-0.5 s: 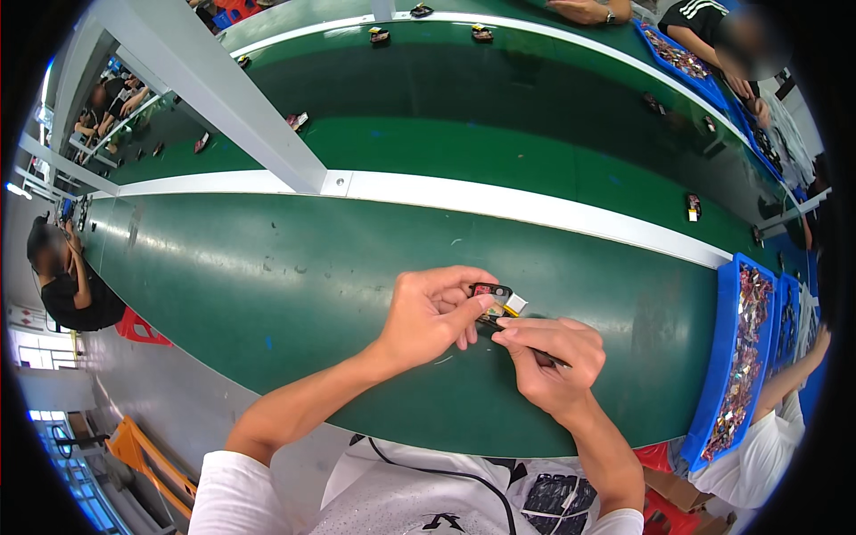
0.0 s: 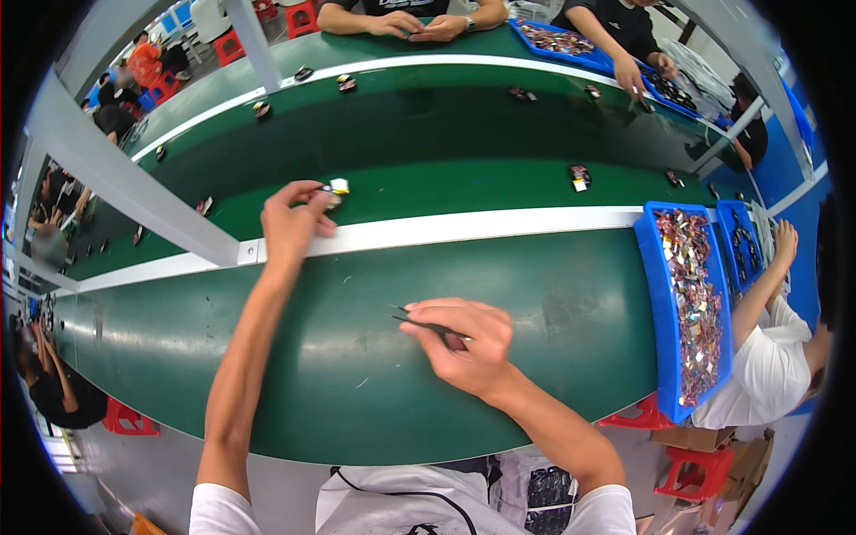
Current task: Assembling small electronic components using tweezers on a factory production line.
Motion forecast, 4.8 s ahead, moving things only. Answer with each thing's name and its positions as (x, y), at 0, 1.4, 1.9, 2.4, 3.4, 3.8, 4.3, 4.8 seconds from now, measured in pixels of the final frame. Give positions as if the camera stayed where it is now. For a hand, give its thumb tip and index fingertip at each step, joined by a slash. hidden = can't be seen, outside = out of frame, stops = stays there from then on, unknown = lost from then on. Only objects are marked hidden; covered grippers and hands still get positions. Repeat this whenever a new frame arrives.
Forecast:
small black electronic module with red board and battery: (332, 195) (272, 195) stops
small black electronic module with red board and battery: (579, 177) (569, 178) (504, 196) (386, 303) (389, 308) (391, 310) (393, 316) (392, 318)
black tweezers: (433, 328) (422, 348) (425, 338) (461, 310) stops
left hand: (326, 196)/(326, 192) (563, 170)/(554, 162) (499, 187)/(494, 191) (392, 296)/(393, 292) (397, 315)/(401, 298) (402, 318)/(406, 299) stops
right hand: (413, 320)/(420, 318) (415, 341)/(413, 331) (407, 335)/(410, 329) (434, 321)/(439, 306) (437, 317)/(447, 308) stops

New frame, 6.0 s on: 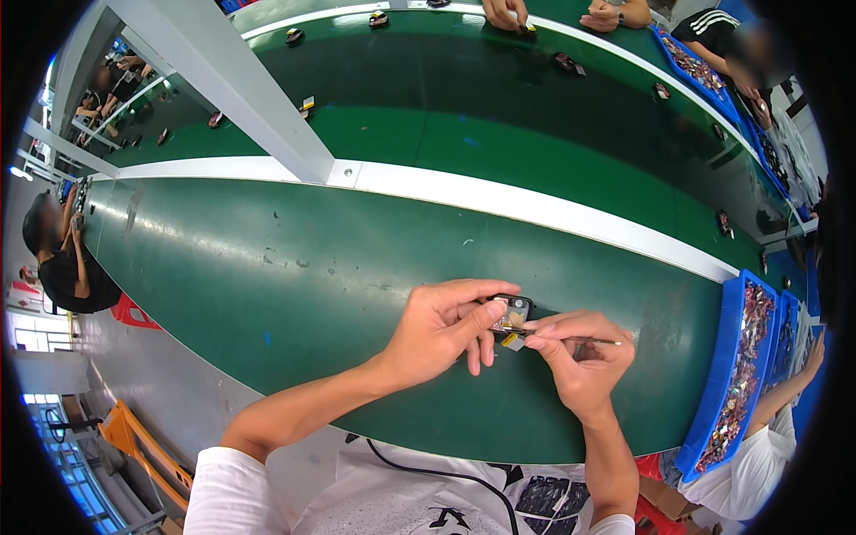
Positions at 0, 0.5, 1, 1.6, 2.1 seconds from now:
black tweezers: (567, 337) (565, 344) (558, 332) (551, 345) (544, 355)
right hand: (533, 330)/(543, 332) (528, 332)/(536, 336) (529, 329)/(546, 323) (517, 337)/(531, 335) (522, 339)/(519, 342)

